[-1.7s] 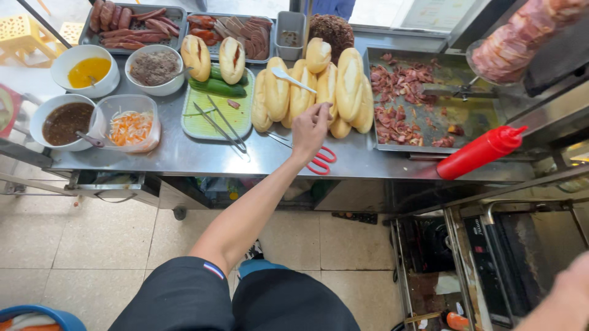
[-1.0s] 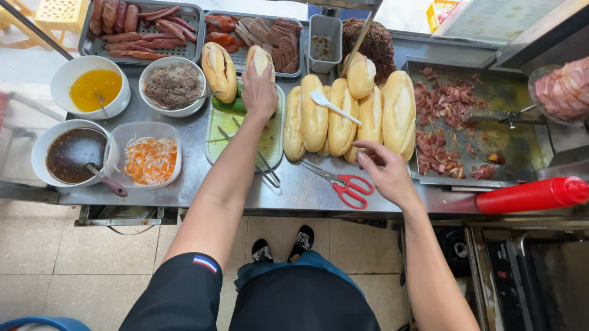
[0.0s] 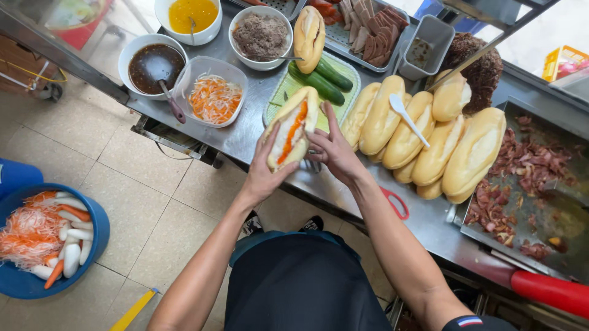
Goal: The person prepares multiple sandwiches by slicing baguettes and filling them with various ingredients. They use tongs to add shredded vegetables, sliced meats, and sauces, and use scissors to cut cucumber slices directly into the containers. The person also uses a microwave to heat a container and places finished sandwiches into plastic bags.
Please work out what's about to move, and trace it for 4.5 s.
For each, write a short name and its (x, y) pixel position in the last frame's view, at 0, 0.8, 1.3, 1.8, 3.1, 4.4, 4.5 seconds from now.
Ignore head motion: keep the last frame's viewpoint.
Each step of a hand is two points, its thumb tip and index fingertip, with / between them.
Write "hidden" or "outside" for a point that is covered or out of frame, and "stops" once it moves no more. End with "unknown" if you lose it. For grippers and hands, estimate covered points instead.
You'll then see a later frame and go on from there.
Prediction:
split baguette with orange sauce: (292, 129) (237, 115) (229, 98) (244, 93) (293, 14) (262, 11) (268, 11)
metal tongs: (308, 120) (317, 115) (309, 129) (297, 125) (396, 30) (349, 7) (354, 10)
thin cucumber slice: (286, 107) (286, 107) (286, 107) (263, 104) (305, 33) (275, 40) (280, 38)
left hand: (297, 165)/(278, 122) (250, 149)/(221, 106) (251, 135)/(208, 92) (264, 132)/(226, 86) (297, 46)/outside (274, 45)/outside (279, 44)/outside
right hand: (312, 135)/(328, 105) (319, 124)/(323, 114) (307, 144)/(318, 132) (301, 144)/(310, 134) (395, 35)/(402, 23) (355, 15)/(362, 5) (359, 18)/(366, 10)

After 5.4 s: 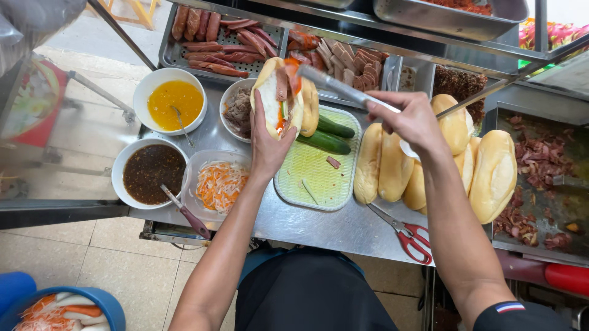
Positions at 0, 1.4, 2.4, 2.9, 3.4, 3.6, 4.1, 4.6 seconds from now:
split baguette with orange sauce: (278, 99) (213, 107) (442, 169) (582, 244) (570, 253) (556, 247) (559, 232) (578, 229)
metal tongs: (348, 91) (273, 59) (473, 230) outside (579, 258) (584, 253) outside outside
red-edged pork slice: (293, 74) (219, 106) hidden hidden hidden hidden hidden hidden
left hand: (294, 128)/(253, 88) (248, 139)/(184, 108) (435, 222)/(419, 159) (567, 287)/(562, 230) (559, 295)/(552, 236) (546, 288)/(540, 229) (546, 272)/(541, 216) (567, 271)/(562, 211)
right hand: (369, 105)/(366, 96) (287, 77)/(290, 58) (484, 263)/(491, 245) outside (580, 275)/outside (585, 268)/outside outside outside

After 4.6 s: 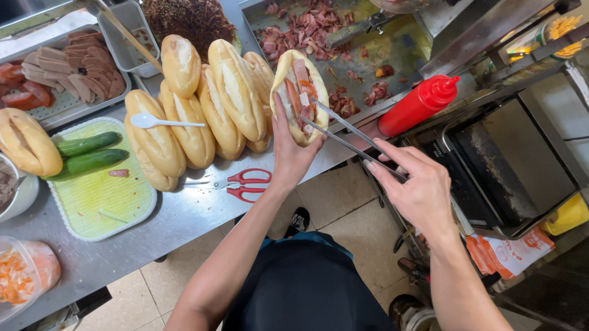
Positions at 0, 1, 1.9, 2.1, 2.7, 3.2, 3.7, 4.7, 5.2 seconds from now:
split baguette with orange sauce: (299, 97) (283, 103) (129, 170) (26, 203) outside outside outside outside outside
metal tongs: (354, 142) (356, 84) (157, 165) (40, 174) outside outside outside outside outside
left hand: (324, 137)/(271, 93) (276, 128)/(255, 99) (147, 207)/(102, 180) (50, 234)/outside outside outside outside outside outside
right hand: (372, 167)/(377, 140) (363, 99)/(373, 84) (183, 177)/(180, 149) (80, 193)/(75, 155) outside outside outside outside outside

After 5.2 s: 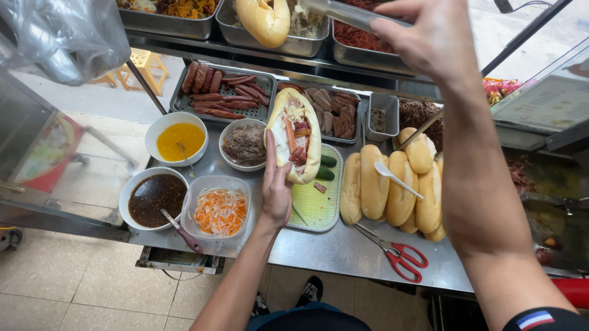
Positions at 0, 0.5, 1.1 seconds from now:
split baguette with orange sauce: (294, 135) (335, 156) (461, 212)
metal tongs: (354, 16) (400, 203) (568, 268)
left hand: (287, 165)/(271, 129) (325, 190)/(313, 150) (439, 236)/(434, 194)
right hand: (377, 24)/(380, 9) (416, 229)/(425, 206) (572, 286)/(580, 282)

